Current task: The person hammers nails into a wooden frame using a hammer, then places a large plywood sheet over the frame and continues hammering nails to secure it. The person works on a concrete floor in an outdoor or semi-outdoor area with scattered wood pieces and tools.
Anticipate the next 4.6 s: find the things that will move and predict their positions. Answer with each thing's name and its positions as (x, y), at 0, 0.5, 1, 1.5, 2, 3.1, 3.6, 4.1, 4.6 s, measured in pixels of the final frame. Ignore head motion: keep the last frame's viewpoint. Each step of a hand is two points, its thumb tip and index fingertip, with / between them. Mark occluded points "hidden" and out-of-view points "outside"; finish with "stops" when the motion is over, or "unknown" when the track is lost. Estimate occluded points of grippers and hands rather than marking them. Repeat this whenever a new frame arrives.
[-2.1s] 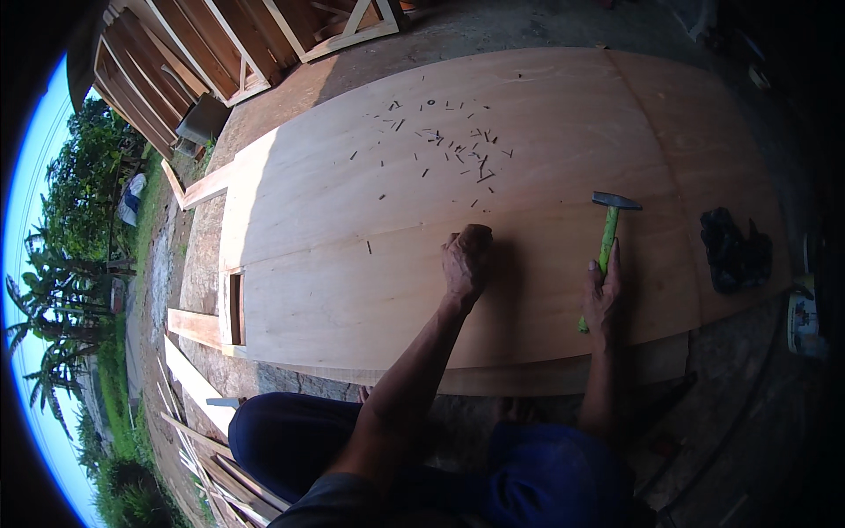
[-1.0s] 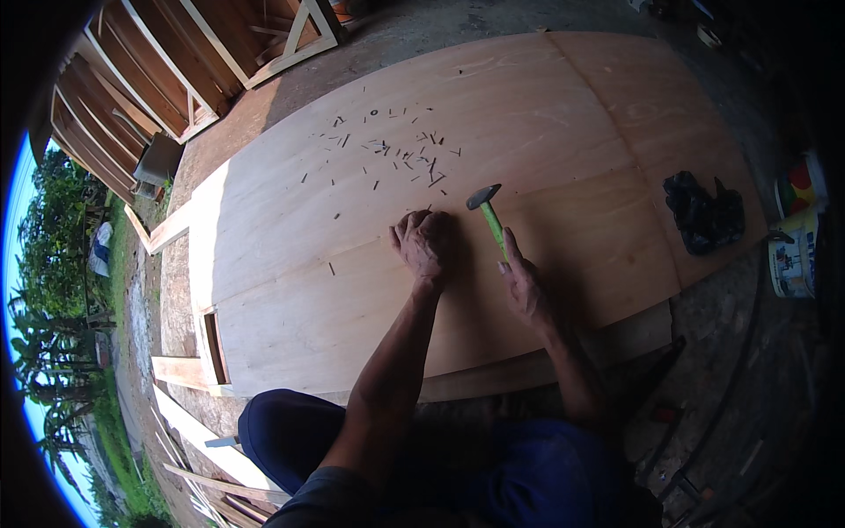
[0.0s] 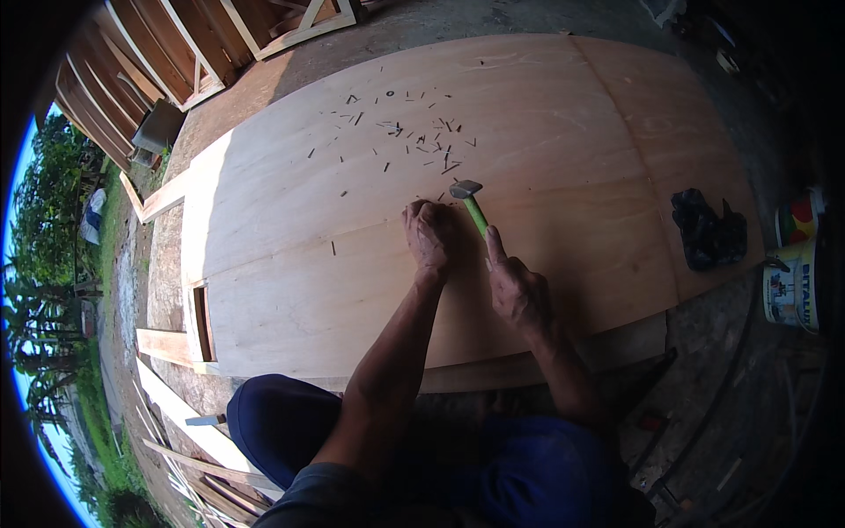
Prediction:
hammer with green handle: (477, 215) (469, 214) (475, 214) (573, 235) (584, 234) (550, 208) (549, 210) (546, 206) (555, 221)
left hand: (445, 215)/(444, 211) (441, 216)/(440, 216) (431, 209)/(430, 205) (443, 205)/(450, 194) (500, 187)/(498, 183) (517, 201)/(519, 194) (516, 197)/(513, 193) (511, 199)/(510, 195) (495, 189)/(495, 183)
right hand: (494, 270)/(492, 228) (492, 272)/(487, 225) (493, 267)/(493, 226) (558, 263)/(581, 237) (564, 260)/(588, 240) (547, 263)/(565, 220) (547, 260)/(563, 219) (547, 269)/(560, 224) (552, 263)/(566, 228)

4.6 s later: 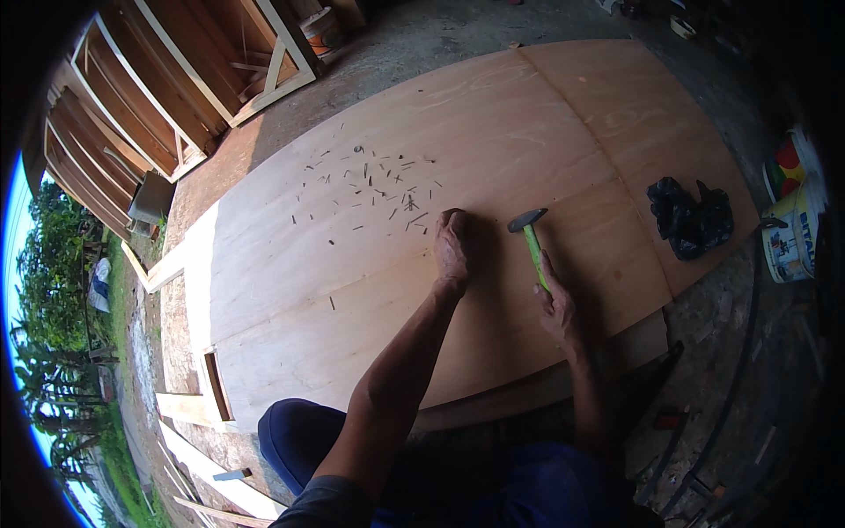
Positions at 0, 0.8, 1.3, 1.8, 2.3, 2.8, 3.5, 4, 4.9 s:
hammer with green handle: (533, 244) (558, 244) (558, 244) (572, 240) (586, 221) (594, 228) (577, 210) (568, 207) (589, 227)
left hand: (470, 224)/(470, 218) (463, 239)/(463, 214) (402, 213)/(402, 218) (398, 217)/(393, 218) (520, 211)/(523, 206) (548, 208)/(547, 202) (548, 210)/(548, 204) (548, 211)/(545, 206) (533, 222)/(534, 209)
right hand: (537, 287)/(546, 249) (553, 278)/(568, 244) (553, 279)/(567, 247) (557, 269)/(581, 241) (581, 266)/(595, 229) (588, 276)/(602, 235) (577, 273)/(590, 227) (579, 266)/(583, 220) (585, 268)/(597, 227)

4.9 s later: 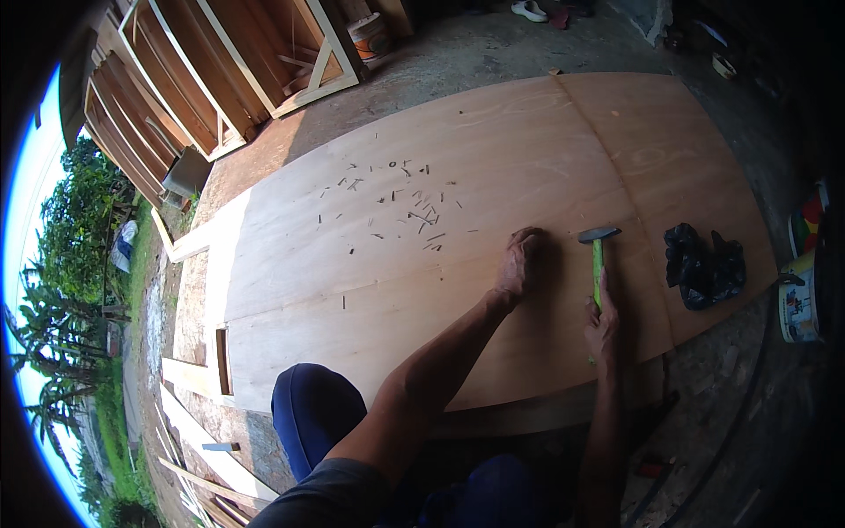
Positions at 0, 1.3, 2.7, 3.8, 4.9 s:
hammer with green handle: (598, 264) (680, 310) (668, 306) (660, 303) (646, 293)
left hand: (544, 253)/(547, 241) (618, 280)/(621, 277) (645, 290)/(650, 285) (645, 287)/(655, 266) (436, 211)/(439, 207)
right hand: (589, 304)/(606, 264) (659, 341)/(684, 315) (643, 356)/(677, 323) (638, 363)/(668, 321) (628, 313)/(652, 295)

